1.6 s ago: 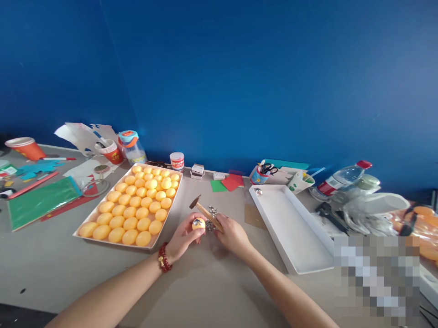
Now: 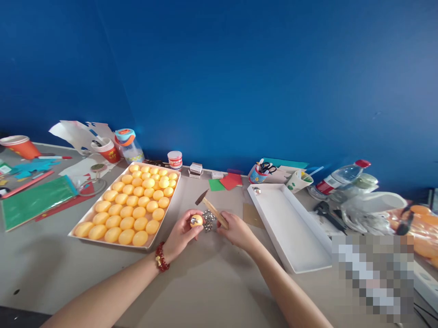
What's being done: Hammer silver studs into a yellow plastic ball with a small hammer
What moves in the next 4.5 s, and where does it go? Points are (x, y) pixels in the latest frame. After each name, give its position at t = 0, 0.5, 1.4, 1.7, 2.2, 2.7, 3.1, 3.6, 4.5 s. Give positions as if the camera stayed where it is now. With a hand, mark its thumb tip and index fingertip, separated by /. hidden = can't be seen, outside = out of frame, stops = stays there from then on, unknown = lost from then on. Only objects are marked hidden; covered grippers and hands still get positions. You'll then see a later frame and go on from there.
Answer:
small hammer with wooden handle: (218, 216) (214, 219) (225, 216) (222, 223) stops
yellow plastic ball with silver studs: (196, 221) (198, 222) (201, 222) (203, 225) (207, 228) stops
left hand: (203, 225)/(202, 215) (204, 227)/(204, 216) (202, 226)/(206, 214) (203, 229)/(207, 217) (207, 235)/(212, 220) (207, 235)/(212, 219) (208, 235)/(213, 219) (208, 233)/(212, 220) (208, 231)/(212, 219)
right hand: (222, 230)/(220, 227) (224, 231)/(219, 230) (215, 222)/(218, 220) stops

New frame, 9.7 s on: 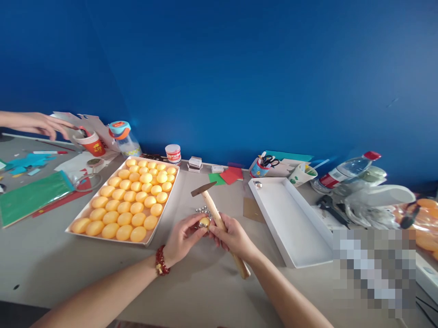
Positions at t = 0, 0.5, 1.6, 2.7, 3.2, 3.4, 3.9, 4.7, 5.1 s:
small hammer with wooden handle: (218, 220) (219, 220) (219, 220) (220, 219) (222, 209) (224, 212) (224, 219) (220, 221) (220, 220)
yellow plastic ball with silver studs: (205, 223) (204, 222) (204, 221) (205, 222) (191, 208) (192, 207) (193, 209) stops
left hand: (205, 228)/(209, 216) (205, 228)/(209, 216) (204, 228)/(206, 215) (206, 227)/(209, 213) (192, 209)/(191, 204) (193, 210)/(190, 201) (194, 211)/(193, 203) stops
right hand: (210, 225)/(214, 228) (210, 224)/(213, 228) (209, 222)/(212, 225) (211, 223)/(214, 225) (225, 220)/(225, 223) (229, 224)/(228, 225) (228, 230)/(225, 220) (228, 232)/(222, 222) (228, 232)/(222, 223)

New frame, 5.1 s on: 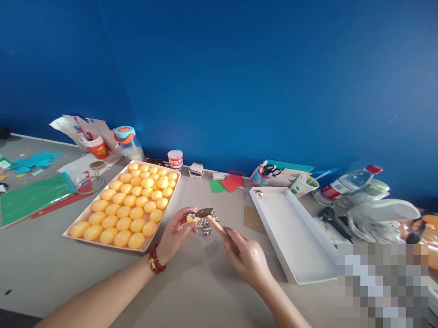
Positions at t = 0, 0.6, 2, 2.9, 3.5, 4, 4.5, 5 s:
yellow plastic ball with silver studs: (192, 219) (191, 217) (199, 225) (192, 218) stops
left hand: (195, 221)/(195, 209) (193, 219)/(192, 211) (201, 230)/(199, 218) (193, 221)/(192, 212) stops
right hand: (228, 242)/(222, 232) (229, 242)/(223, 232) (229, 242)/(228, 240) stops

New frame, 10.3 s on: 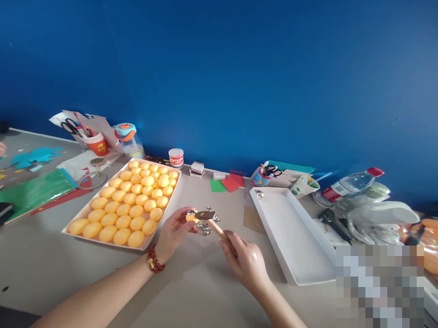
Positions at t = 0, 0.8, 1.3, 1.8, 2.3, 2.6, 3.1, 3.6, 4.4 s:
small hammer with wooden handle: (220, 232) (225, 229) (225, 231) (219, 231) (224, 228) (227, 224) (225, 225) (224, 226) (223, 228)
left hand: (194, 221)/(194, 209) (194, 224)/(196, 212) (197, 225)/(195, 211) (193, 223)/(197, 208) (194, 223)/(194, 210) (192, 221)/(193, 212) (195, 221)/(192, 217) (195, 220)/(195, 220) (188, 214)/(198, 210)
right hand: (226, 243)/(223, 238) (229, 240)/(227, 234) (229, 242)/(227, 236) (226, 242)/(224, 238) (230, 240)/(227, 234) (234, 237)/(231, 232) (231, 237)/(229, 232) (230, 237)/(228, 233) (228, 239)/(226, 235)

